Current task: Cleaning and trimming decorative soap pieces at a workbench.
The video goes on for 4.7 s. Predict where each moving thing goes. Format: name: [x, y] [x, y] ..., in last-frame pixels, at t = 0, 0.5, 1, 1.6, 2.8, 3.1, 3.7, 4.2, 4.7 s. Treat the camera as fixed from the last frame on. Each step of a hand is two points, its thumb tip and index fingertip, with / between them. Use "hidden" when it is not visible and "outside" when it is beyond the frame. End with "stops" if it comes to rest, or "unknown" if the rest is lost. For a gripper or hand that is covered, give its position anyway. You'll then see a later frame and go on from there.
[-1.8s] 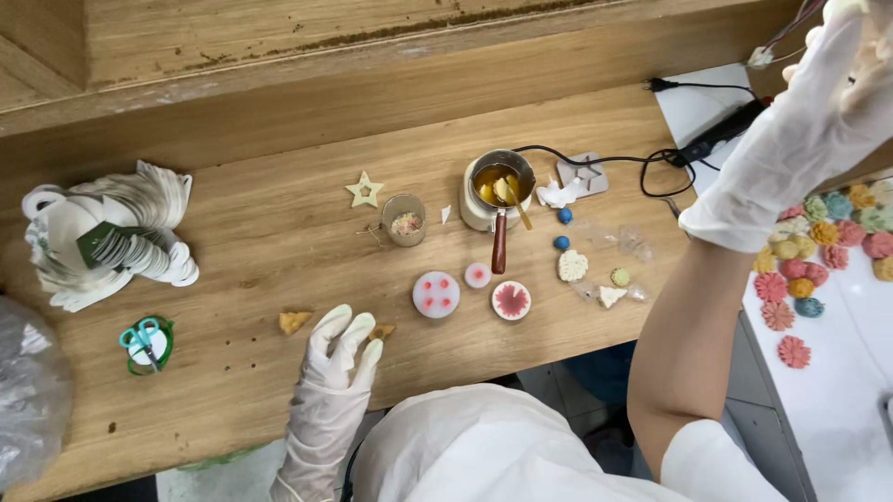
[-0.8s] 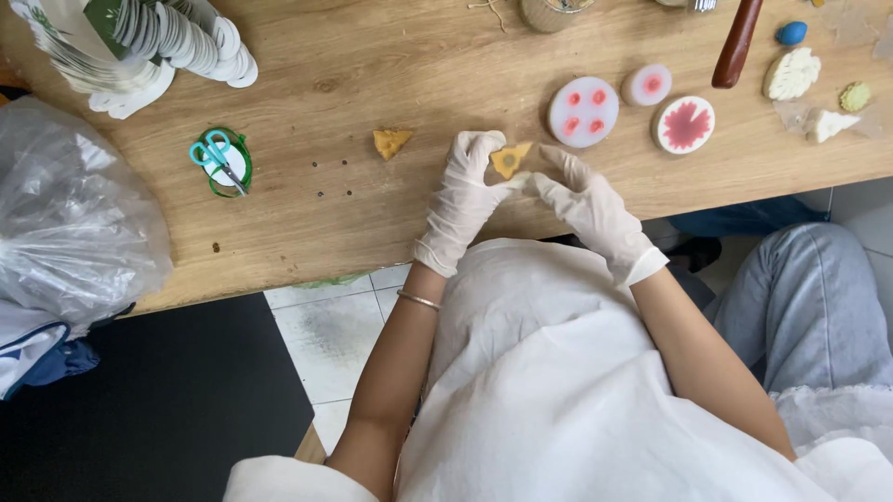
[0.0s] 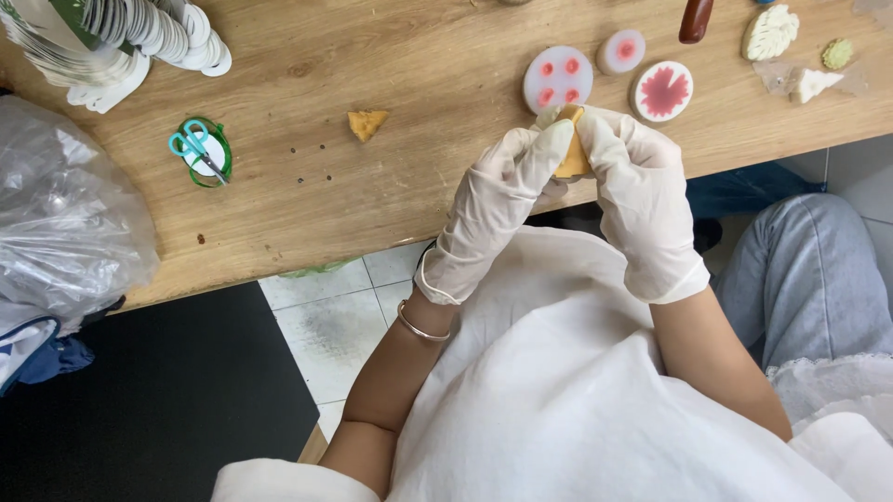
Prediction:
yellow tree-shaped soap in metal cutter: [571, 145] [583, 148] [583, 149] [600, 147] [594, 154] [593, 155] [606, 151] [614, 152] [615, 151]
left hand: [557, 142]/[558, 145] [572, 144]/[564, 155] [570, 145]/[562, 152] [573, 145]/[578, 119] [574, 135]/[577, 121] [579, 139]/[577, 110] [594, 143]/[587, 115] [597, 144]/[597, 113] [597, 138]/[593, 101]
right hand: [597, 123]/[573, 120] [599, 122]/[586, 116] [603, 126]/[577, 135] [620, 119]/[593, 129] [619, 136]/[604, 123] [612, 138]/[596, 125] [628, 124]/[602, 130] [639, 118]/[605, 145] [635, 121]/[600, 134]

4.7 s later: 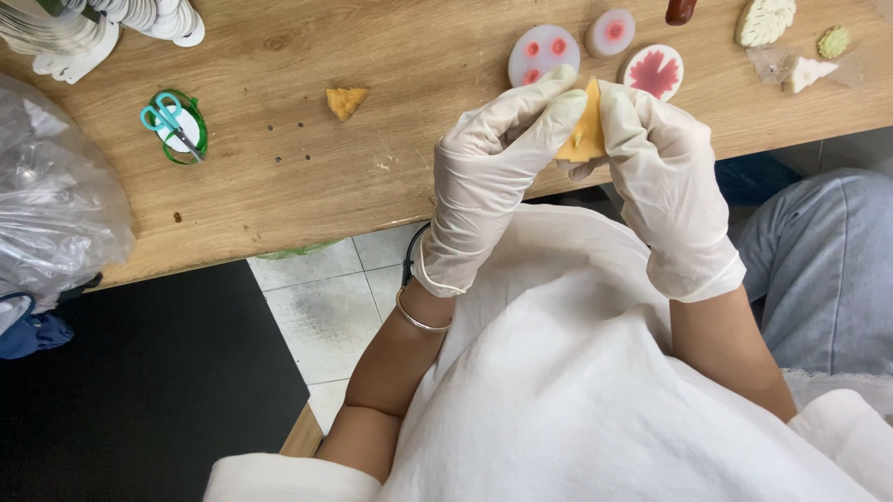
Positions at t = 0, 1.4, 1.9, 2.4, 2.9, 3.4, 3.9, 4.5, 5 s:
yellow tree-shaped soap in metal cutter: [586, 128] [579, 129] [579, 125] [524, 97] [441, 92] [473, 86] [489, 111] [472, 132] [467, 101]
left hand: [572, 116]/[569, 77] [570, 129]/[531, 122] [568, 124]/[531, 117] [442, 101]/[464, 61] [342, 180]/[353, 168] [343, 175]/[354, 166] [374, 175]/[384, 168] [392, 177]/[399, 168] [435, 111]/[448, 73]
right hand: [612, 98]/[578, 112] [603, 103]/[579, 105] [606, 96]/[577, 105] [533, 137]/[537, 91] [454, 127]/[432, 81] [461, 112]/[473, 59] [468, 131]/[481, 78] [470, 148]/[469, 97] [485, 112]/[472, 79]

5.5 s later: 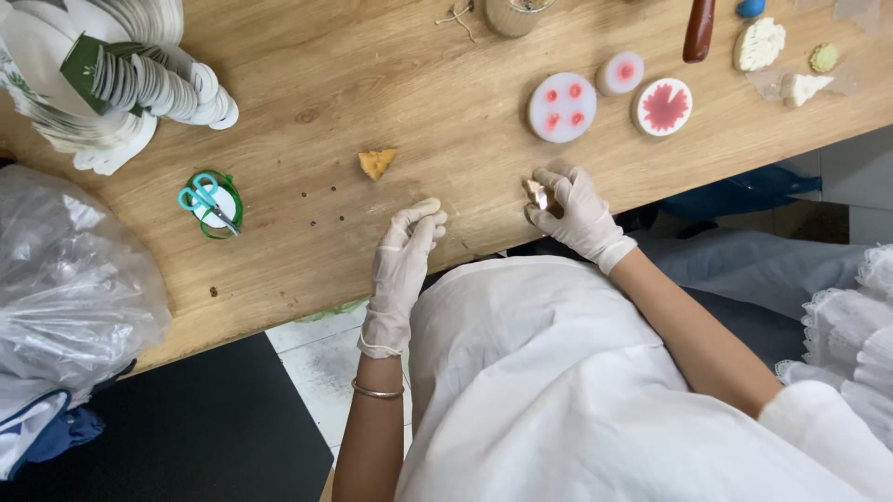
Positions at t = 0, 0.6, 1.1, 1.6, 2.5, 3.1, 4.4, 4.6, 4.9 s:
yellow tree-shaped soap in metal cutter: [539, 194] [522, 182] [506, 191] [503, 194] [535, 188] [519, 191] [669, 172] [669, 176] [703, 168]
left hand: [426, 219]/[433, 207] [443, 231]/[450, 222] [435, 233]/[438, 222] [430, 240]/[430, 226] [495, 167]/[507, 138] [526, 188]/[510, 143] [563, 235]/[556, 217] [592, 243]/[584, 227] [616, 232]/[606, 211]
right hand: [536, 208]/[548, 170] [510, 203]/[519, 161] [506, 207]/[506, 168] [492, 205]/[494, 160] [571, 141]/[516, 144] [557, 161]/[513, 177] [649, 175]/[683, 143] [651, 177]/[681, 147] [669, 182]/[691, 147]

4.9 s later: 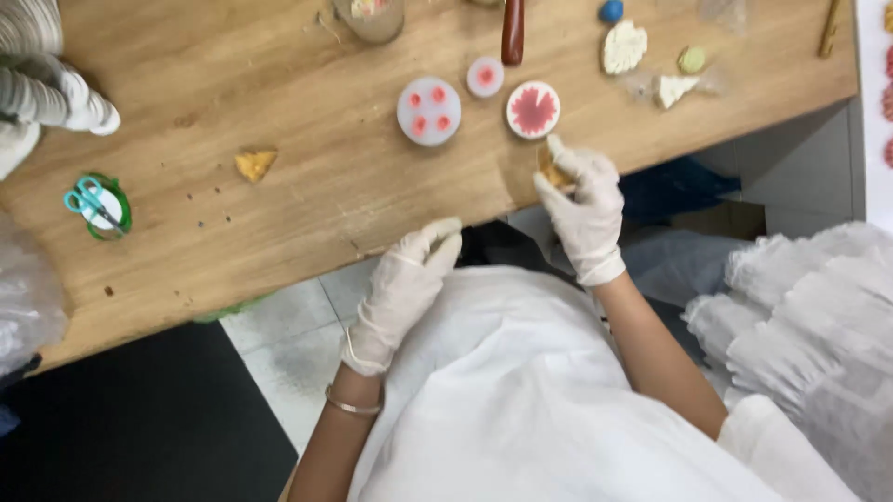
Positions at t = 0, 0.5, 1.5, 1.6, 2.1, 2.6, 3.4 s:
yellow tree-shaped soap in metal cutter: [555, 173] [536, 163] [469, 187] [463, 189] [410, 182] [364, 160] [368, 172]
left hand: [453, 240]/[451, 218] [527, 179]/[516, 127] [459, 201]/[453, 160] [453, 202]/[444, 160] [398, 216]/[398, 153] [353, 167]/[340, 116] [352, 177]/[342, 147]
right hand: [527, 187]/[541, 153] [518, 211]/[574, 131] [472, 196]/[469, 155] [460, 205]/[462, 159] [405, 203]/[418, 149] [379, 180]/[379, 124] [393, 167]/[382, 150]

